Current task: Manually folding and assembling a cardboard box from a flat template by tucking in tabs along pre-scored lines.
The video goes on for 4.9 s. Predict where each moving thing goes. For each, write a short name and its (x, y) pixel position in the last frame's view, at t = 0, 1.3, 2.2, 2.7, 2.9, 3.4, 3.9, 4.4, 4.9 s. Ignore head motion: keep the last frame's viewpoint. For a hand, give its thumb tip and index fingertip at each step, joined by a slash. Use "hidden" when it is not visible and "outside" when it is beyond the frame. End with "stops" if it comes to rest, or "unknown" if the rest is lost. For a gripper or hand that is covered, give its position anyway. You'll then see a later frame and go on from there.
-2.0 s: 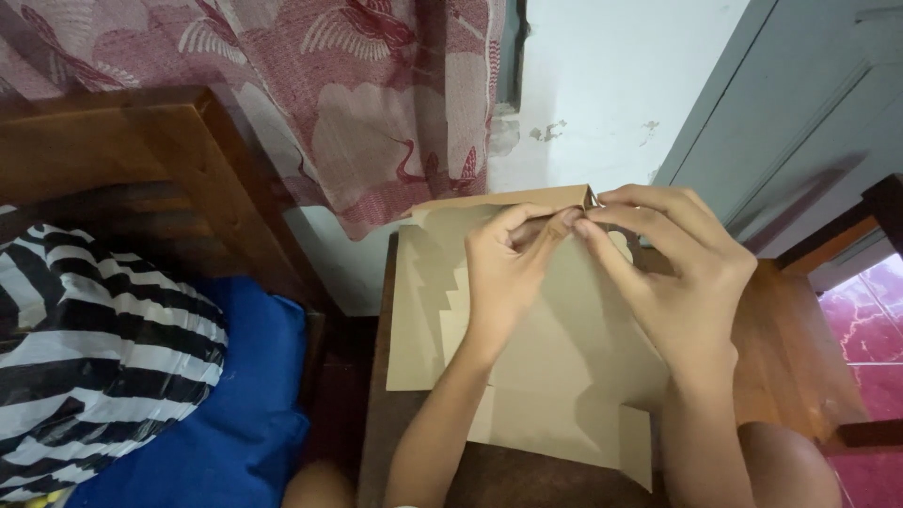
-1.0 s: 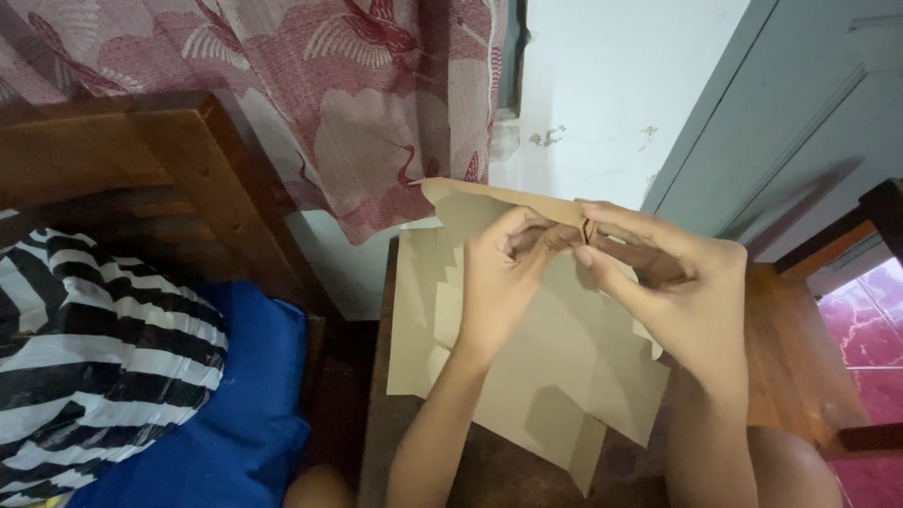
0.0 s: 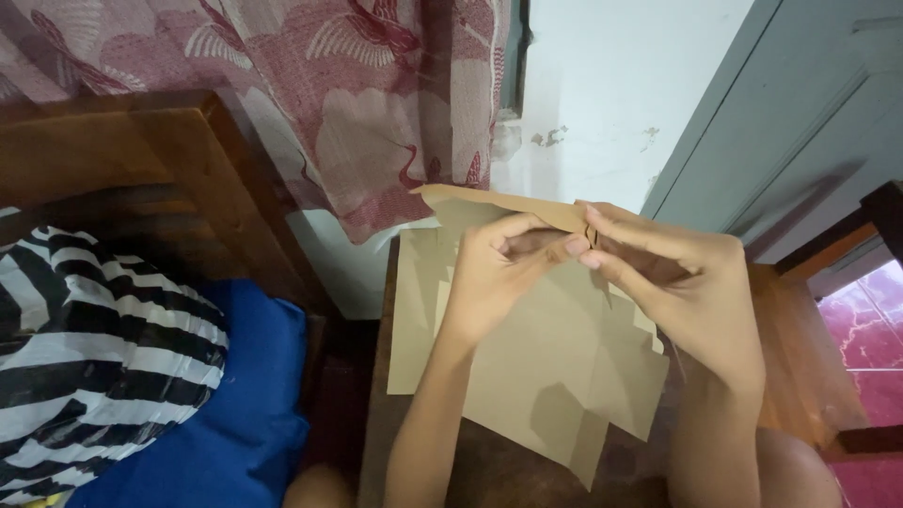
brown cardboard box template: (550, 327) (546, 332) (538, 298) (541, 322) (550, 331) (558, 329) (563, 330) (564, 324) (566, 323)
left hand: (581, 243)/(574, 254) (576, 246)/(569, 250) (455, 205)/(454, 184) (503, 215)/(504, 203) (521, 222)/(523, 213) (528, 223)/(534, 223) (548, 230)/(551, 227) (555, 227)/(557, 215) (557, 230)/(562, 219)
right hand: (589, 263)/(593, 210) (587, 247)/(586, 237) (675, 173)/(687, 188) (594, 225)/(587, 189) (550, 230)/(547, 217) (569, 235)/(567, 219) (575, 231)/(585, 212) (574, 237)/(590, 210) (573, 239)/(587, 211)

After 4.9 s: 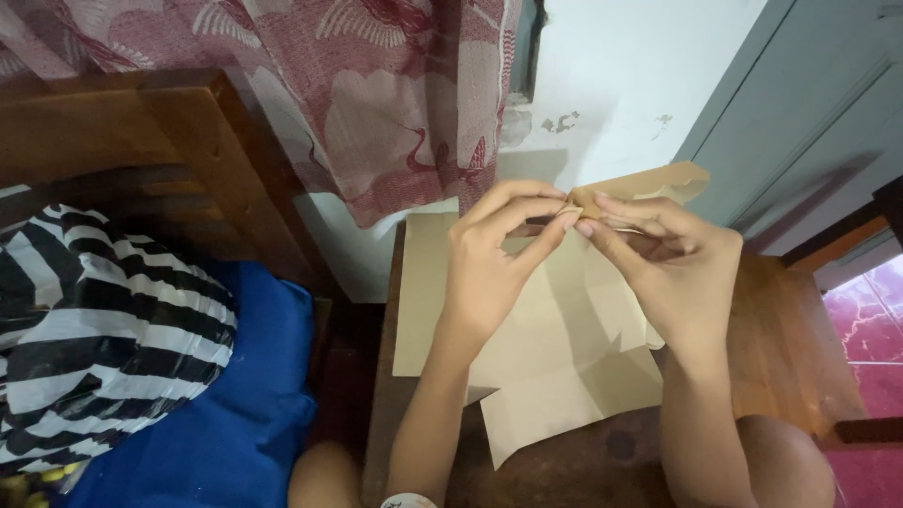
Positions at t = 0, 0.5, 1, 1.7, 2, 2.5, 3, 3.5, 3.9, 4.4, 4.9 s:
brown cardboard box template: (573, 310) (570, 311) (569, 311) (569, 307) (574, 309) (581, 301) (572, 303) (579, 294) (574, 296) (575, 303) (586, 324)
left hand: (568, 218)/(573, 207) (565, 220)/(570, 208) (568, 217)/(575, 210) (574, 213)/(570, 203) (589, 225)/(575, 195) (564, 206)/(565, 201) (549, 200)/(551, 201) (558, 202)/(557, 180) (538, 187)/(546, 164) (551, 220)/(568, 192) (560, 244)/(576, 224)
right hand: (583, 227)/(598, 199) (581, 226)/(598, 197) (592, 217)/(590, 196) (587, 211)/(592, 193) (593, 200)/(614, 182) (578, 204)/(598, 189) (576, 206)/(596, 183) (574, 198)/(595, 175) (563, 205)/(574, 176) (568, 221)/(583, 194) (575, 244)/(591, 214)

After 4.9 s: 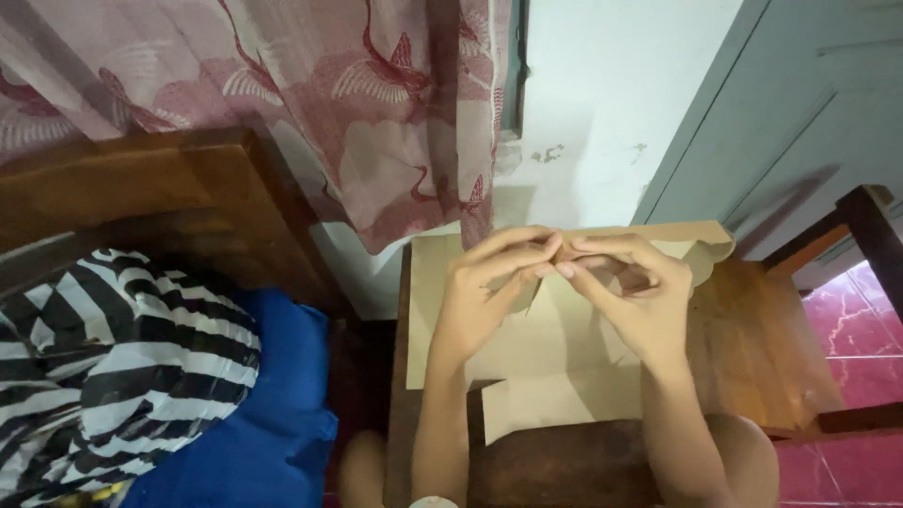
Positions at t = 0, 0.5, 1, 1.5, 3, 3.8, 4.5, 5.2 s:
brown cardboard box template: (574, 329) (576, 333) (567, 333) (554, 329) (534, 282) (547, 285) stops
left hand: (550, 263)/(563, 247) (575, 287)/(567, 260) (572, 288)/(564, 259) (563, 273)/(556, 258) (439, 211)/(429, 193) (446, 216)/(441, 198) (451, 212)/(448, 196) (518, 244)/(509, 237)
right hand: (564, 262)/(576, 238) (578, 286)/(591, 254) (579, 278)/(587, 256) (559, 274)/(572, 247) (611, 255)/(618, 264) (614, 245)/(614, 209) (594, 253)/(603, 206) (585, 264)/(602, 207)

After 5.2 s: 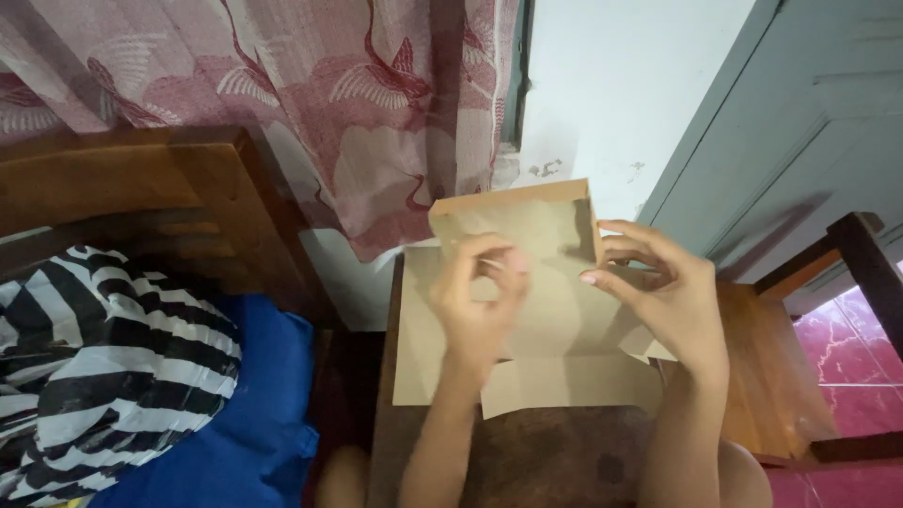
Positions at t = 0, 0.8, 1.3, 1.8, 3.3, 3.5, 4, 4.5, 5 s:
brown cardboard box template: (547, 303) (551, 304) (542, 296) (543, 303) (562, 322) (564, 328) (573, 332) (607, 311) (580, 322)
left hand: (516, 258)/(508, 250) (550, 242)/(541, 243) (529, 232)/(521, 228) (541, 234)/(521, 203) (568, 284)/(580, 277) (578, 286)/(581, 289) (569, 291)/(585, 296) (513, 273)/(515, 260) (559, 268)/(584, 284)
right hand: (584, 280)/(603, 222) (607, 283)/(606, 250) (618, 295)/(616, 276) (606, 298)/(597, 282) (579, 290)/(576, 267) (591, 263)/(582, 274) (604, 267)/(599, 286) (679, 255)/(678, 267) (595, 277)/(591, 286)

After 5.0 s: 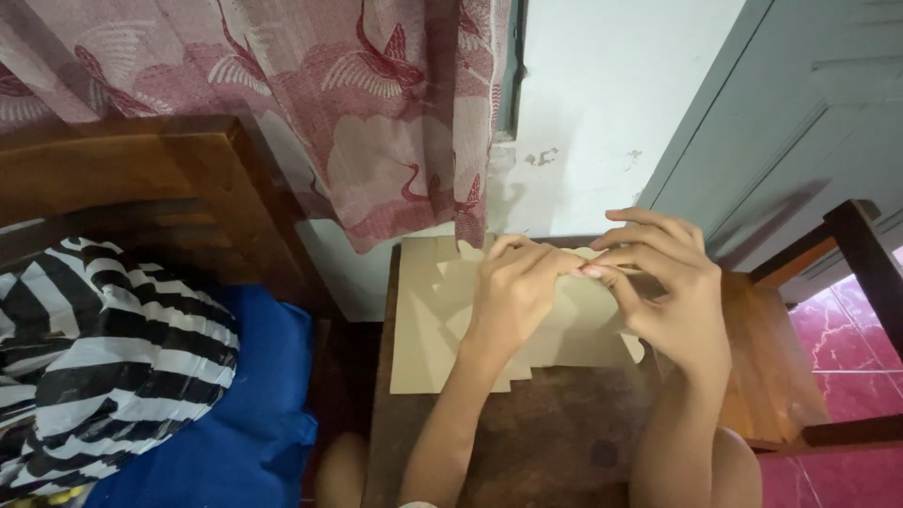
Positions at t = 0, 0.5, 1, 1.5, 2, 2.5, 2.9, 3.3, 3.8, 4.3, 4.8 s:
brown cardboard box template: (576, 308) (568, 302) (563, 299) (561, 294) (551, 285) (550, 285) (553, 281) (549, 276) (543, 283) (539, 285) (552, 281)
left hand: (555, 254)/(580, 270) (545, 261)/(560, 269) (506, 254)/(539, 256) (494, 250)/(518, 256) (495, 242)/(496, 235) (501, 255)/(482, 225) (507, 244)/(491, 219) (531, 252)/(528, 244) (504, 229)/(474, 189) (503, 231)/(505, 236) (500, 232)/(500, 201)
right hand: (591, 262)/(588, 272) (607, 256)/(600, 269) (605, 256)/(600, 269) (617, 251)/(613, 263) (611, 242)/(604, 250) (635, 227)/(623, 244) (622, 229)/(609, 241) (594, 247)/(603, 229) (579, 256)/(588, 245) (575, 255)/(588, 253) (584, 238)/(590, 238)

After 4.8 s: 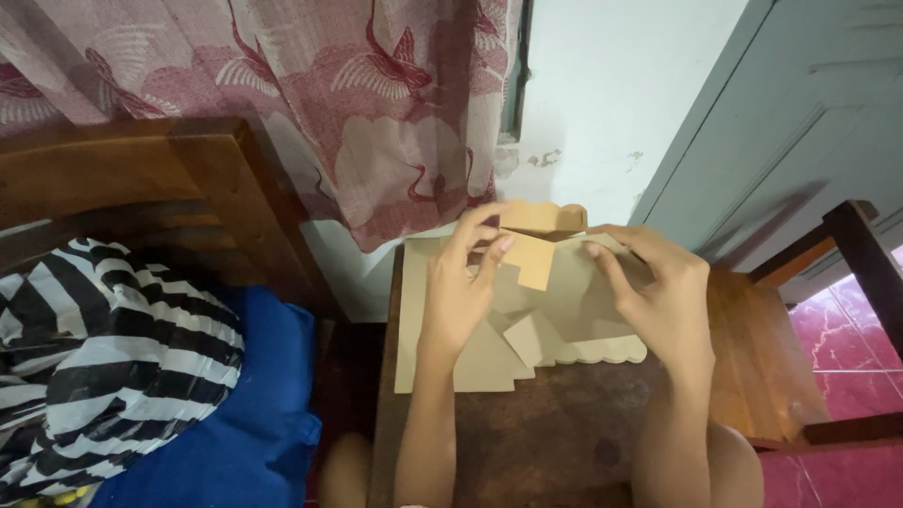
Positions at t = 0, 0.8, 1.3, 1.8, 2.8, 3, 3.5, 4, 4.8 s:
brown cardboard box template: (557, 282) (581, 259) (600, 252) (621, 263) (626, 256) (627, 255) (606, 268) (547, 278) (556, 280)
left hand: (506, 234)/(506, 204) (502, 232)/(495, 185) (520, 249)/(525, 206) (522, 251)/(524, 208) (539, 247)/(490, 186) (538, 249)/(501, 193) (522, 238)/(494, 194) (503, 236)/(481, 198) (508, 236)/(510, 230)
right hand: (589, 240)/(595, 240) (563, 253)/(597, 191) (553, 250)/(616, 172) (556, 256)/(637, 178) (560, 256)/(631, 175) (560, 253)/(632, 172) (551, 246)/(602, 173) (591, 239)/(614, 206) (589, 228)/(592, 228)

